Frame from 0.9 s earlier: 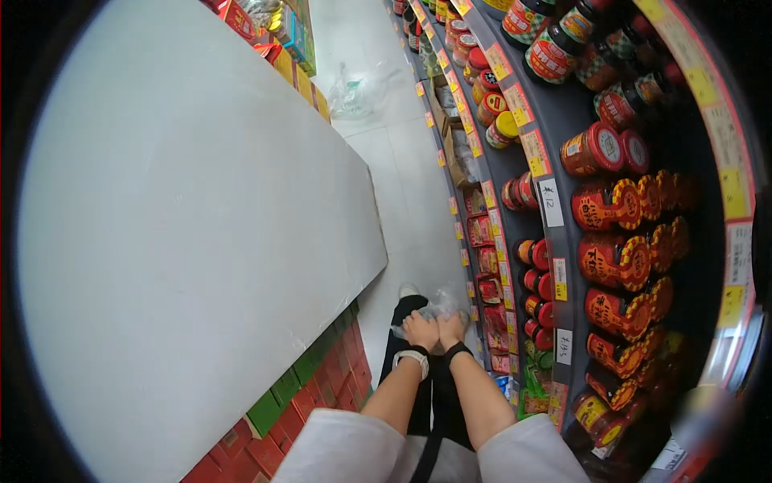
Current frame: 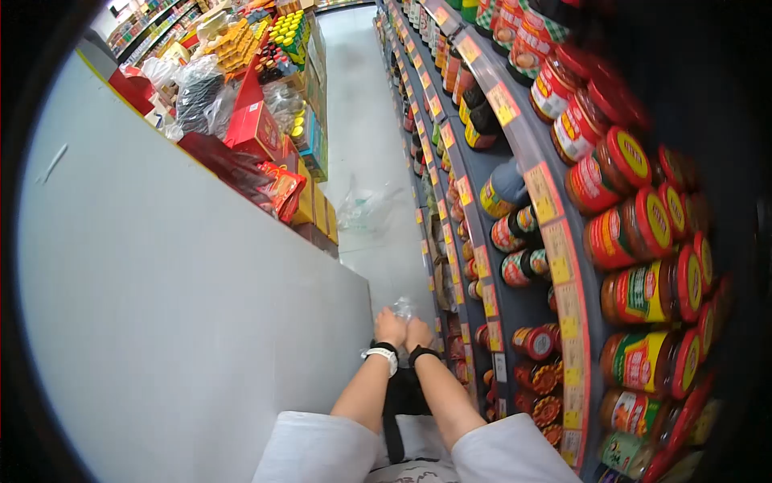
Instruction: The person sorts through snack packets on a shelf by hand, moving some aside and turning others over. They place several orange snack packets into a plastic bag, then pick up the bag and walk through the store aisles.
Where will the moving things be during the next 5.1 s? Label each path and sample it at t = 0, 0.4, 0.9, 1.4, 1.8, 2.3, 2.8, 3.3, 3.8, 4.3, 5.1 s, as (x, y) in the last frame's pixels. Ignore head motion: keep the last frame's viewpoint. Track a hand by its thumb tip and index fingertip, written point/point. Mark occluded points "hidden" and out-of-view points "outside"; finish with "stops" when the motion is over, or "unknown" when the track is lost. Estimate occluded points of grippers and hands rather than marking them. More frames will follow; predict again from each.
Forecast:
crumpled clear plastic wrap: (403, 310) (397, 298) (379, 231) (359, 202) (340, 182) (347, 183) (335, 157) (314, 58) (316, 21) outside outside
clear plastic bag with green print: (365, 208) (365, 208) (365, 208) (365, 208) (365, 208) (361, 204) (372, 173) (349, 80) (329, 14) outside outside
left hand: (398, 319)/(389, 312) (388, 271)/(372, 280) (387, 234)/(370, 233) (336, 194)/(331, 195) (323, 192)/(317, 195) (330, 187)/(323, 191) (320, 161)/(312, 165) (297, 63)/(294, 61) (314, 18)/(301, 11) outside outside
right hand: (407, 325)/(411, 326) (395, 285)/(409, 285) (376, 245)/(384, 245) (406, 204)/(405, 207) (391, 172)/(389, 173) (376, 199)/(376, 205) (381, 168)/(388, 172) (363, 76)/(358, 85) (334, 22)/(330, 26) outside outside

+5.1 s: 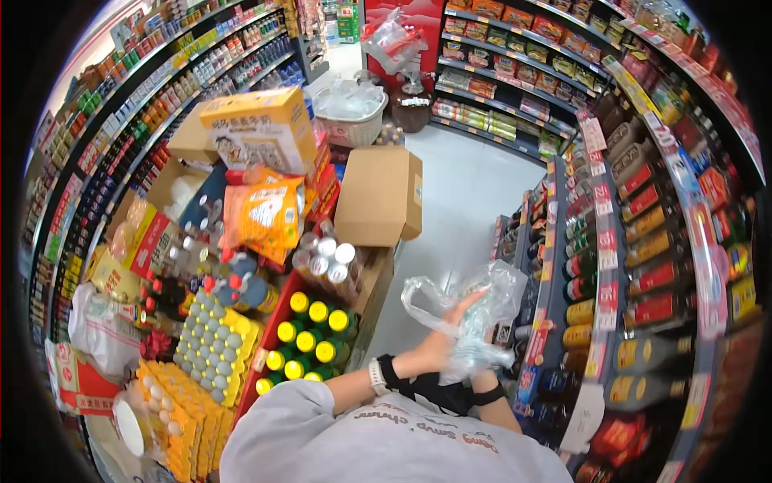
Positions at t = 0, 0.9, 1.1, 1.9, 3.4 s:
crumpled clear plastic wrap: (473, 338) (435, 121) (418, 103) (348, 121) hidden
clear plastic bag with green print: (480, 316) (437, 151) (417, 132) (340, 141) hidden
left hand: (480, 367)/(481, 295) (446, 139)/(431, 114) (428, 110)/(405, 99) (401, 130)/(390, 126) (436, 88)/(437, 88)
right hand: (477, 318)/(482, 303) (441, 127)/(435, 122) (429, 110)/(421, 106) (359, 134)/(344, 134) (489, 109)/(489, 110)

